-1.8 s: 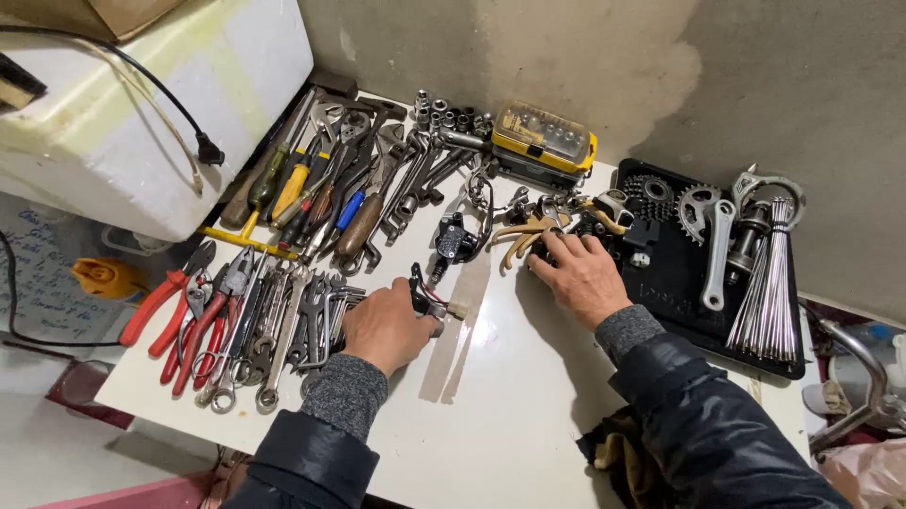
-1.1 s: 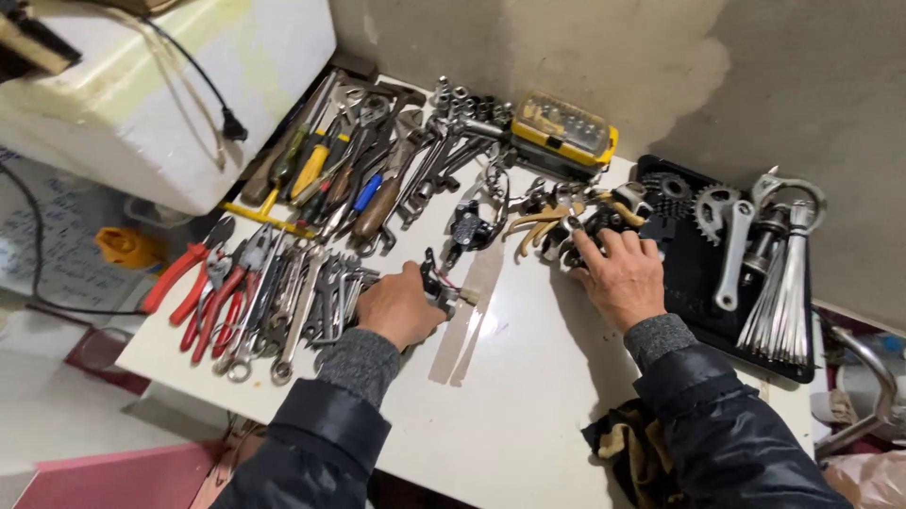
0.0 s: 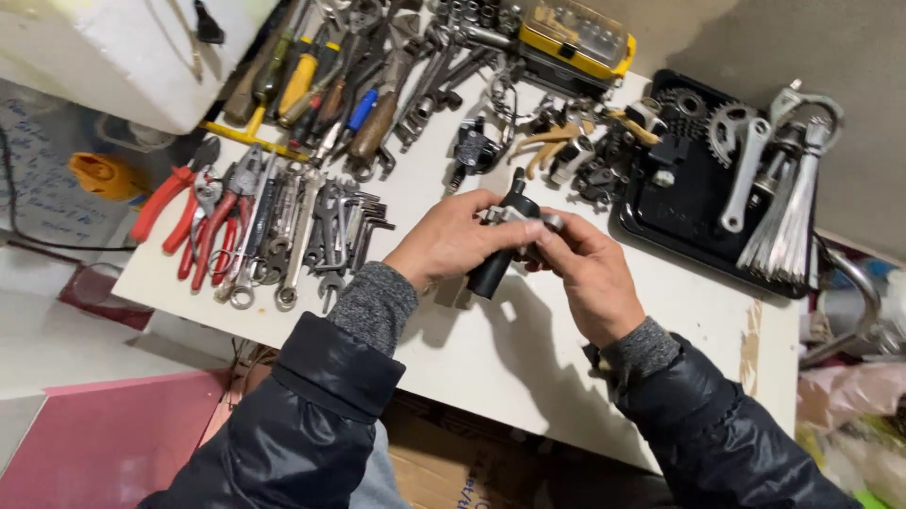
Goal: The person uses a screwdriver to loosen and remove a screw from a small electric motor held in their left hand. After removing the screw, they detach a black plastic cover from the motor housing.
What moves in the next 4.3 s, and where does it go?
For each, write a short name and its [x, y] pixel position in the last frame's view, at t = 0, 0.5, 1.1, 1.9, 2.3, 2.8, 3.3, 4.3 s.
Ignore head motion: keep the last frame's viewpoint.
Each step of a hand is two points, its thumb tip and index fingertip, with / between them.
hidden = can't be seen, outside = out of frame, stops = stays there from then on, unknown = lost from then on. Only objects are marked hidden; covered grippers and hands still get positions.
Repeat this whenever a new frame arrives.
small black and silver electric motor with wires: [507, 232] [584, 281] [603, 324] [535, 326] [525, 318] [528, 314] [524, 298] [506, 302]
black and tan rag: [599, 365] [599, 365] [599, 365] [599, 365] [599, 365] [648, 377] [581, 333] [672, 352]
left hand: [535, 222]/[505, 207] [628, 267]/[581, 260] [632, 311]/[598, 305] [557, 313]/[529, 311] [553, 307]/[519, 283] [537, 292]/[514, 280] [557, 279]/[520, 266] [394, 140]/[348, 115]
right hand: [536, 228]/[532, 211] [596, 284]/[601, 252] [633, 320]/[629, 295] [561, 334]/[559, 320] [551, 323]/[554, 304] [635, 399]/[657, 330] [581, 344]/[571, 308] [564, 396]/[534, 356]

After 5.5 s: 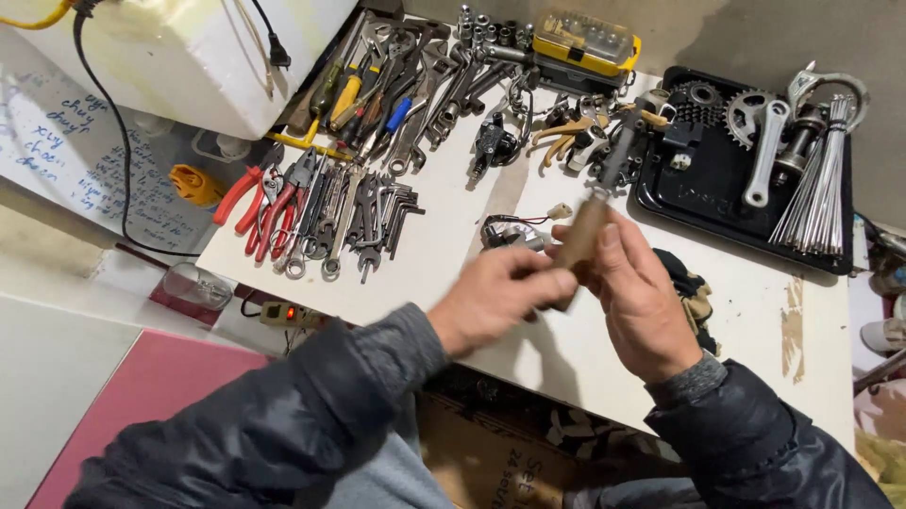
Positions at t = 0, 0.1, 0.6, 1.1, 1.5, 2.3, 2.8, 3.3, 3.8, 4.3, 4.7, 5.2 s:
small black and silver electric motor with wires: [512, 243] [512, 243] [518, 260] [529, 269] [543, 213] [531, 184] [533, 185] [540, 181] [541, 186] [535, 183] stops
wooden-handled screwdriver: [597, 198] [623, 212] [672, 262] [637, 286] [651, 287] [619, 311] [611, 316] [607, 316] [609, 319] [609, 314] stops
left hand: [577, 278]/[561, 276] [608, 305]/[594, 293] [537, 242]/[481, 216] [554, 256]/[517, 234] [564, 185]/[559, 196] [502, 132]/[528, 147] [502, 135]/[540, 155] [505, 131]/[527, 150] [517, 134]/[529, 153] [503, 133]/[532, 148] [501, 135]/[534, 154] [490, 134]/[530, 153]
right hand: [603, 229]/[582, 205] [595, 243]/[591, 215] [658, 291]/[655, 280] [631, 320]/[633, 308] [657, 331]/[639, 309] [632, 356]/[611, 336] [630, 358]/[603, 345] [616, 363]/[604, 336] [627, 360]/[604, 344] [627, 357]/[603, 342] [621, 365]/[613, 331] [616, 364]/[610, 326]

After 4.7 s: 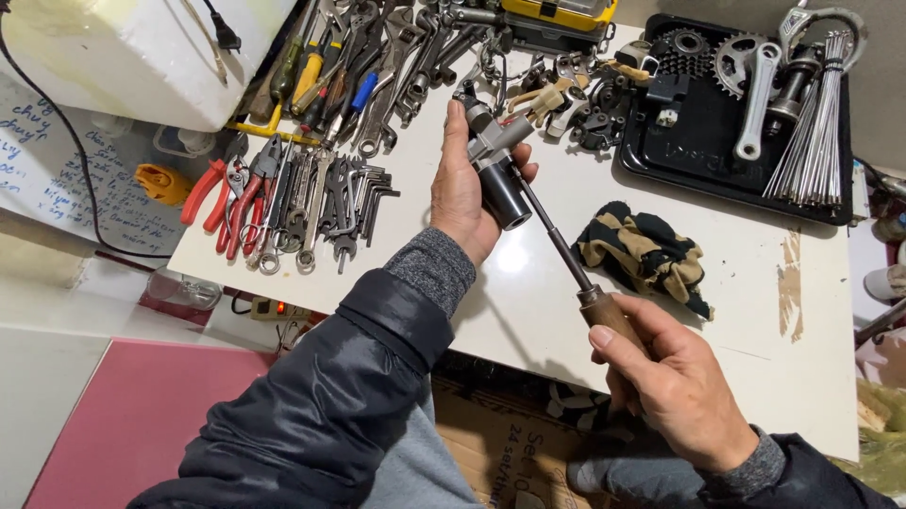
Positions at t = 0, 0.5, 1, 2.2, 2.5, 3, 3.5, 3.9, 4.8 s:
wooden-handled screwdriver: [587, 287] [581, 286] [585, 288] [589, 263] [592, 274] [595, 261] [591, 269] [592, 259] [599, 263]
left hand: [453, 101]/[496, 121] [442, 101]/[492, 119] [458, 101]/[486, 120] [443, 97]/[472, 108] [457, 104]/[484, 126] [527, 148]/[487, 129] [531, 168]/[491, 141] [533, 154]/[507, 134] [533, 154]/[499, 129]
right hand: [599, 339]/[592, 304] [595, 338]/[589, 299] [620, 317]/[569, 324] [645, 316]/[607, 289] [616, 334]/[618, 276] [604, 329]/[620, 263] [602, 336]/[626, 272] [628, 314]/[608, 283] [626, 311]/[626, 266]

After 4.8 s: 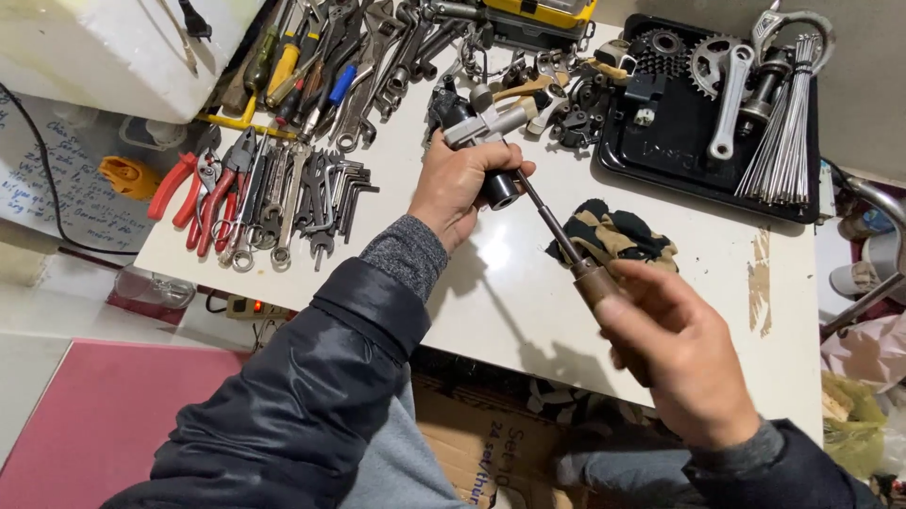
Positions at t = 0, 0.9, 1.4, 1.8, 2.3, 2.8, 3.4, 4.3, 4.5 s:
small black and silver electric motor with wires: [483, 141] [489, 133] [492, 130] [490, 129] [490, 128] [487, 125] [499, 116] [490, 122] [499, 123]
wooden-handled screwdriver: [582, 266] [590, 273] [583, 278] [600, 271] [601, 270] [598, 268] [611, 262] [590, 269] [589, 264]
left hand: [517, 156]/[483, 129] [524, 152]/[496, 119] [525, 148]/[508, 113] [526, 152]/[496, 113] [525, 155]/[497, 116] [525, 147]/[498, 113] [462, 86]/[513, 92] [476, 110]/[464, 86] [494, 117]/[463, 84]
right hand: [608, 314]/[608, 269] [598, 333]/[614, 279] [620, 323]/[585, 308] [625, 326]/[625, 282] [609, 336]/[643, 270] [598, 332]/[630, 275] [616, 321]/[640, 271] [601, 326]/[619, 280] [601, 322]/[619, 278]

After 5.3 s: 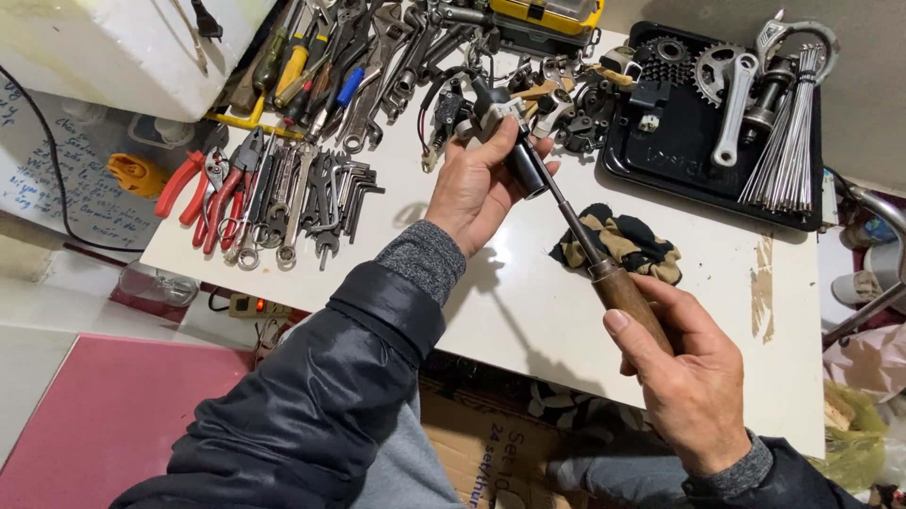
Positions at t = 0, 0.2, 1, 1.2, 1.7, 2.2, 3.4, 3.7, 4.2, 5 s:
left hand: [515, 119]/[506, 127] [514, 123]/[485, 132] [514, 123]/[512, 127] [515, 123]/[520, 129] [518, 128]/[489, 116] [512, 108]/[490, 85] [536, 140]/[481, 108] [535, 143]/[482, 108] [542, 146]/[489, 115] [544, 151]/[493, 124]
right hand: [612, 319]/[628, 281] [614, 322]/[627, 282] [618, 320]/[627, 282] [618, 322]/[626, 283] [627, 321]/[614, 289] [622, 308]/[595, 309] [582, 316]/[621, 264] [628, 316]/[588, 295] [627, 319]/[610, 281] [627, 314]/[588, 304]

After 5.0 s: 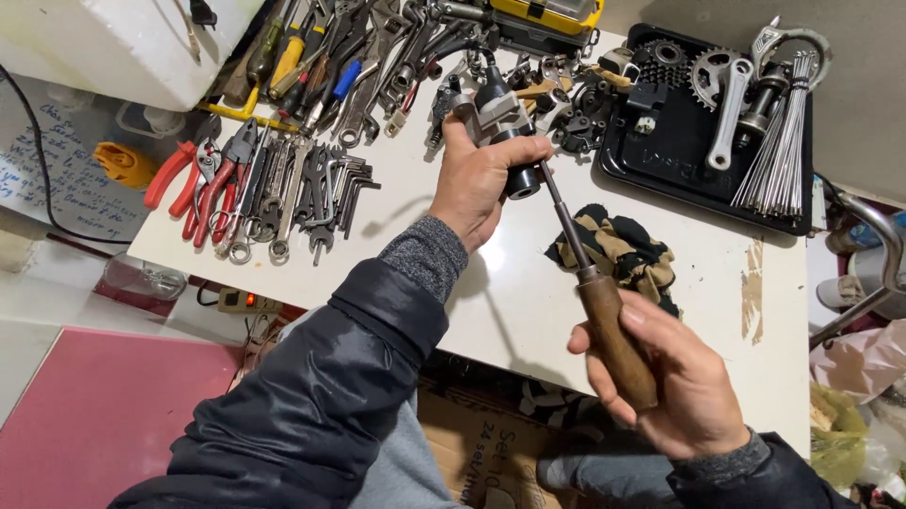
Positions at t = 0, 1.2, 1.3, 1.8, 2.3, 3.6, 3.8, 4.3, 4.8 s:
left hand: [544, 148]/[493, 120] [544, 147]/[492, 116] [550, 146]/[498, 115] [549, 145]/[496, 112] [550, 142]/[499, 98] [552, 148]/[496, 95] [558, 154]/[506, 92] [552, 146]/[502, 106] [550, 144]/[498, 94]
right hand: [624, 312]/[584, 301] [629, 307]/[587, 303] [624, 311]/[592, 296] [632, 314]/[587, 290] [611, 324]/[595, 289] [612, 337]/[601, 285] [623, 325]/[568, 311] [630, 319]/[588, 295] [635, 321]/[597, 287]

